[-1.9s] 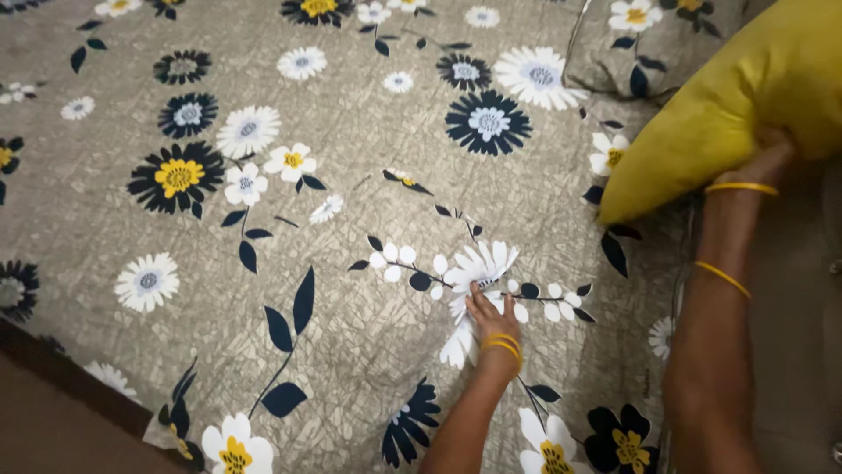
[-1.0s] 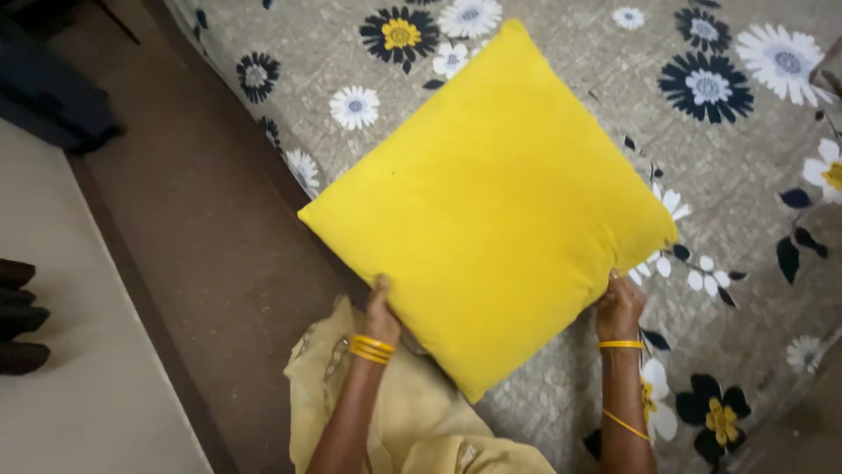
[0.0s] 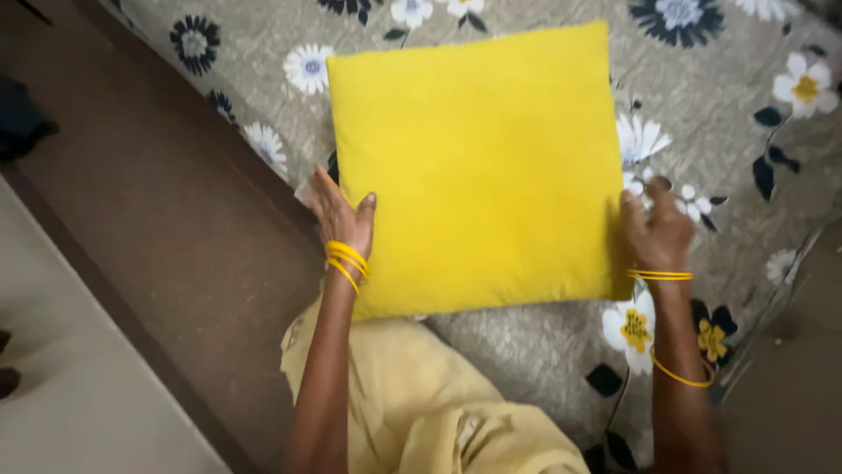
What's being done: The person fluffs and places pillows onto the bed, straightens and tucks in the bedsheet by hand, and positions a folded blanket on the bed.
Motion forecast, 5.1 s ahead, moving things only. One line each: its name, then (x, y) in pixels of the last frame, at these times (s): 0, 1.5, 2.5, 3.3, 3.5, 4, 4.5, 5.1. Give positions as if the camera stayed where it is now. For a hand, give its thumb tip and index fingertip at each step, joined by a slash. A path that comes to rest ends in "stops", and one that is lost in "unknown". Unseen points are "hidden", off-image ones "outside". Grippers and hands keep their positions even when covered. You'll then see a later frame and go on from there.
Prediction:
yellow square cushion: (476, 171) (510, 199) (500, 227) (480, 208) (498, 220) (312, 250) (273, 308) (242, 355)
left hand: (377, 186)/(315, 153) (484, 144)/(466, 96) (386, 248)/(373, 225) (321, 299)/(356, 274) (318, 288)/(369, 264) (333, 260)/(378, 231) (241, 336)/(273, 292) (133, 391)/(167, 336)
right hand: (633, 195)/(650, 191) (512, 110)/(525, 75) (377, 173)/(385, 137) (432, 306)/(433, 249) (447, 341)/(450, 274) (370, 390)/(354, 351) (291, 266)/(271, 231) (256, 289)/(231, 279)

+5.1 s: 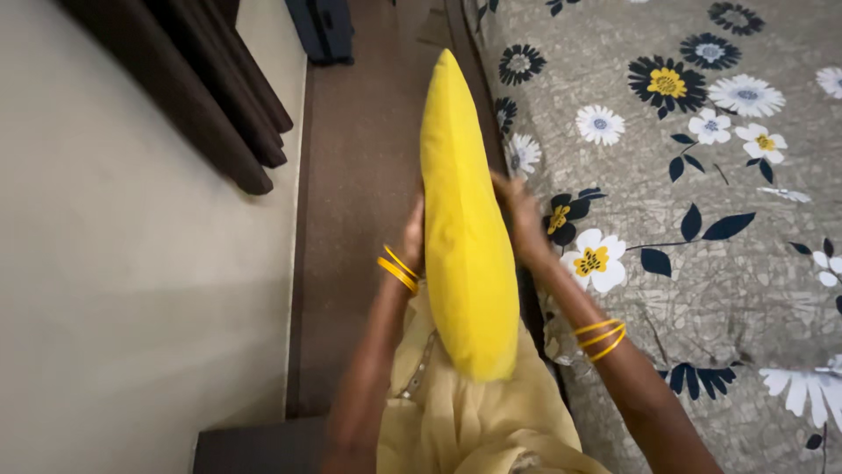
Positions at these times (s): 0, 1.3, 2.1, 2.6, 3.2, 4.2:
yellow square cushion: (467, 224) (440, 212) (520, 217) (478, 238) (459, 221) (466, 155)
left hand: (418, 188)/(436, 179) (432, 234)/(420, 215) (471, 192)/(468, 159) (450, 219)/(454, 192) (427, 220)/(451, 209) (446, 219)/(449, 196)
right hand: (511, 186)/(489, 175) (469, 228)/(464, 222) (538, 246)/(529, 224) (488, 238)/(494, 213) (522, 214)/(504, 197) (647, 230)/(658, 198)

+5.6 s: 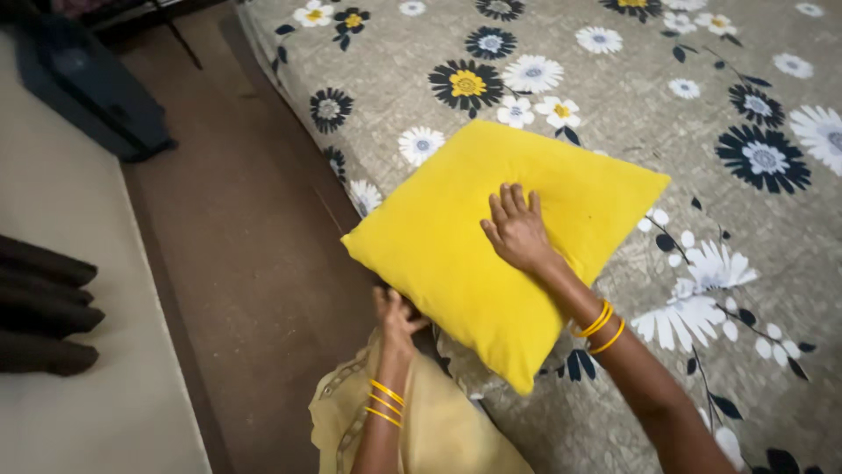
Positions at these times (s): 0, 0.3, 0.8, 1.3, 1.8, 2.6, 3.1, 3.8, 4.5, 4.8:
yellow square cushion: (503, 244) (492, 243) (495, 249) (486, 250) (515, 245) (540, 255) (519, 259) (519, 259) (526, 246) (555, 241)
left hand: (395, 289)/(377, 287) (409, 235)/(350, 217) (484, 227)/(467, 187) (488, 244)/(477, 201) (424, 277)/(384, 257) (527, 284)/(512, 235) (487, 283)/(465, 237) (485, 282)/(469, 240) (423, 289)/(401, 277) (445, 259)/(439, 241)
right hand: (484, 220)/(494, 193) (517, 169)/(535, 140) (473, 176)/(487, 155) (505, 160)/(518, 152) (598, 176)/(619, 190) (556, 250)/(572, 219) (543, 205)/(553, 183) (496, 212)/(506, 187) (640, 236)/(661, 221) (681, 220)/(670, 217)

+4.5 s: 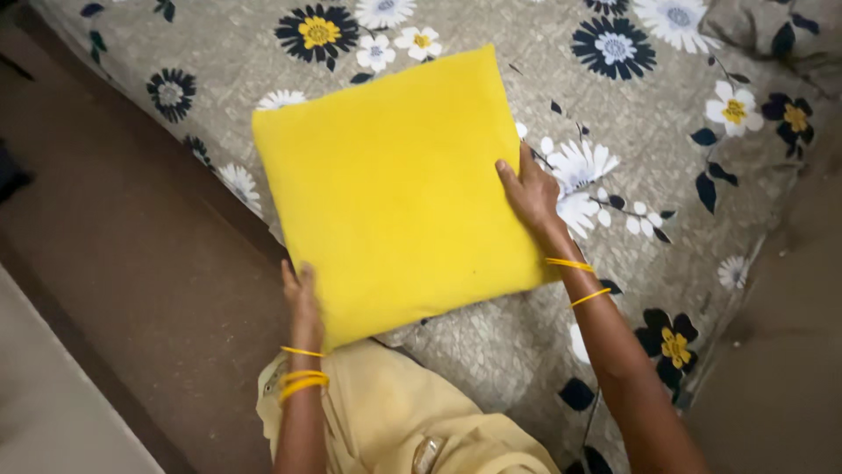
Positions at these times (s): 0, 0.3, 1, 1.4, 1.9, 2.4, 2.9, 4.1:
yellow square cushion: (401, 198) (422, 188) (456, 189) (449, 198) (430, 189) (457, 202) (470, 194) (452, 173)
left hand: (309, 264)/(289, 255) (313, 230)/(306, 212) (321, 215)/(320, 192) (375, 198)/(338, 162) (434, 230)/(417, 183) (432, 202)/(409, 165) (418, 168)/(392, 128) (424, 245)/(396, 204)
right hand: (503, 166)/(522, 146) (534, 143)/(528, 140) (568, 164)/(559, 156) (579, 133)/(581, 114) (469, 152)/(478, 128) (442, 121)/(451, 107) (462, 107)/(475, 84) (492, 201)/(499, 168)

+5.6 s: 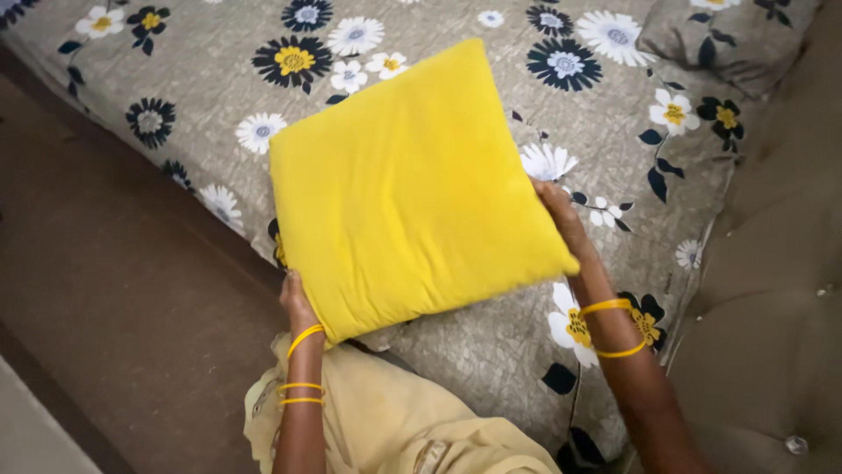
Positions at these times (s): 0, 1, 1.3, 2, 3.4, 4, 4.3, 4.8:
yellow square cushion: (408, 198) (620, 105) outside outside outside outside (664, 106) (664, 106)
grey floral pillow: hidden (410, 228) (410, 228) (410, 228) (410, 228) (410, 228) (410, 228) (438, 240)
left hand: (295, 270)/(306, 262) (429, 226)/(428, 211) (548, 242)/(540, 188) (567, 262)/(572, 203) (574, 253)/(574, 195) (564, 269)/(570, 224) (519, 278)/(514, 258) (349, 301)/(324, 295)
right hand: (548, 188)/(516, 185) (695, 182)/(733, 159) outside (763, 189)/(796, 191) (825, 114)/outside (775, 153)/(790, 163) (553, 225)/(558, 220) (550, 188)/(547, 207)

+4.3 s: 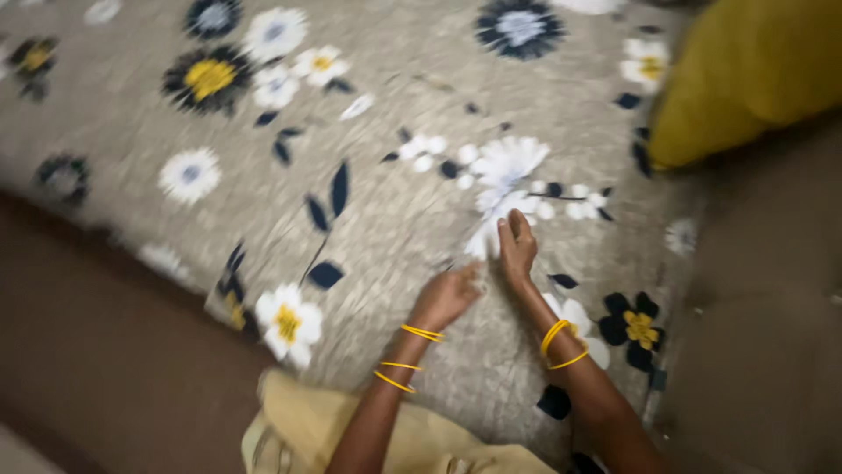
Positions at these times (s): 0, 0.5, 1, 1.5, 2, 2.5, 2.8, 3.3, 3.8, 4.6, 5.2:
grey floral pillow: (375, 237) (404, 245) (391, 228) (416, 223) (411, 229) (419, 229) (411, 222) (415, 231) (405, 229) (407, 232) (415, 228)
left hand: (479, 292)/(473, 269) (309, 339)/(285, 334) (265, 303)/(258, 294) (254, 251)/(236, 239) (392, 234)/(373, 188) (393, 217)/(379, 182) (440, 225)/(411, 184) (443, 229)/(426, 191) (456, 200)/(444, 158) (459, 215)/(448, 173) (331, 200)/(298, 163)
right hand: (515, 218)/(520, 211) (504, 181)/(504, 202) (498, 168)/(494, 160) (549, 272)/(559, 256) (450, 184)/(463, 156) (456, 181)/(467, 154) (458, 199)/(468, 171) (453, 206)/(461, 176) (460, 133)/(469, 118) (474, 142)/(483, 126) (425, 151)/(432, 133)

